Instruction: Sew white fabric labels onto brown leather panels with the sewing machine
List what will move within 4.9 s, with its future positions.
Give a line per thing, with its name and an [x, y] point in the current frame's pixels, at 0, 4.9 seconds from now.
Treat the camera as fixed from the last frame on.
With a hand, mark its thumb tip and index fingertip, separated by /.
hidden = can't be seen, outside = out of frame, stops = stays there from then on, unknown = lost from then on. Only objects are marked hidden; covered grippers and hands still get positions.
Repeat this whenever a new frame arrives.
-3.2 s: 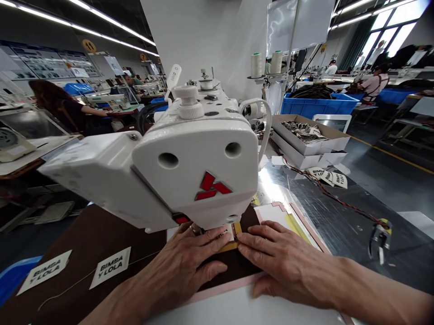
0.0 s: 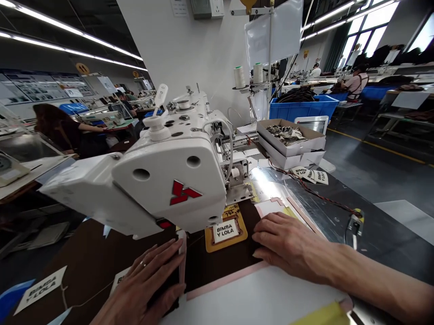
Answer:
brown leather panel: [220, 253] [123, 269]
brown panel with sewn-on label: [112, 266] [47, 289]
right hand: [257, 255]/[253, 246] [259, 279]/[251, 255]

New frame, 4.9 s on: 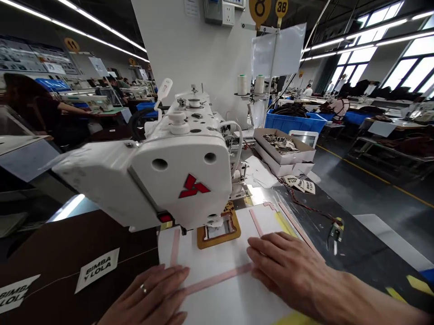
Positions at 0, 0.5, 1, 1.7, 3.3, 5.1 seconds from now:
right hand: [251, 279]/[244, 255] [239, 321]/[221, 254] [238, 315]/[224, 248] [235, 323]/[225, 248] [349, 195]/[341, 201] unknown

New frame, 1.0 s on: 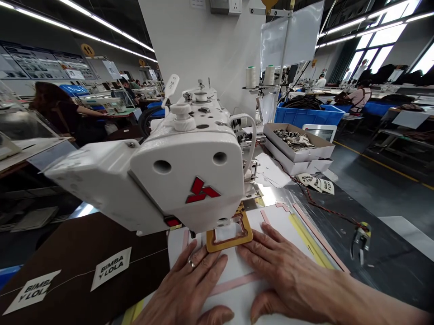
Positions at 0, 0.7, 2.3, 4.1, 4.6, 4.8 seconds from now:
right hand: outside/[235, 251] outside/[236, 251] [380, 197]/[368, 203] unknown

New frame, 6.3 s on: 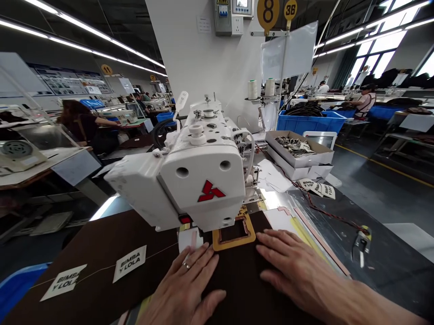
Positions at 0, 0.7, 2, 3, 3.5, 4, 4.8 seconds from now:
brown leather panel: [136, 257] [136, 257] [136, 257] [115, 257] [147, 253] stops
brown leather panel: [241, 275] [242, 277] [240, 271] [237, 262] [240, 251] [244, 249] [225, 256]
left hand: [222, 293]/[220, 257] [198, 255]/[199, 233] [208, 270]/[213, 243] [171, 264]/[179, 232] unknown
right hand: [264, 269]/[255, 246] [273, 285]/[255, 253] [261, 260]/[253, 237] [256, 248]/[251, 226] [288, 273]/[274, 269] [323, 208]/[317, 203] [270, 300]/[262, 257]

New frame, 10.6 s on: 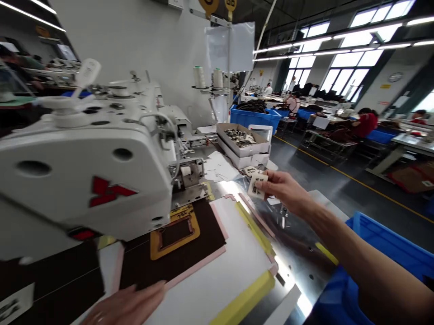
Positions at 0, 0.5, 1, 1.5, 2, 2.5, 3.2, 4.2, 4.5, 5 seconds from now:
brown leather panel: [170, 248] [170, 248] [170, 248] [170, 248] [170, 248] [170, 248] [165, 257] [166, 261] [163, 256] [163, 248]
white BIMBA Y LOLA label: [258, 186] [184, 305] [183, 235] [181, 234] [179, 233] [174, 239] [173, 241] [174, 242] [174, 238] hidden
right hand: [255, 185]/[259, 189] [189, 299]/[204, 295] [190, 224]/[194, 228] [188, 223]/[192, 227] [192, 235]/[194, 240] [180, 237]/[189, 240] [178, 237]/[185, 240] [178, 239]/[184, 242] [176, 234]/[184, 236] [175, 227]/[183, 229]

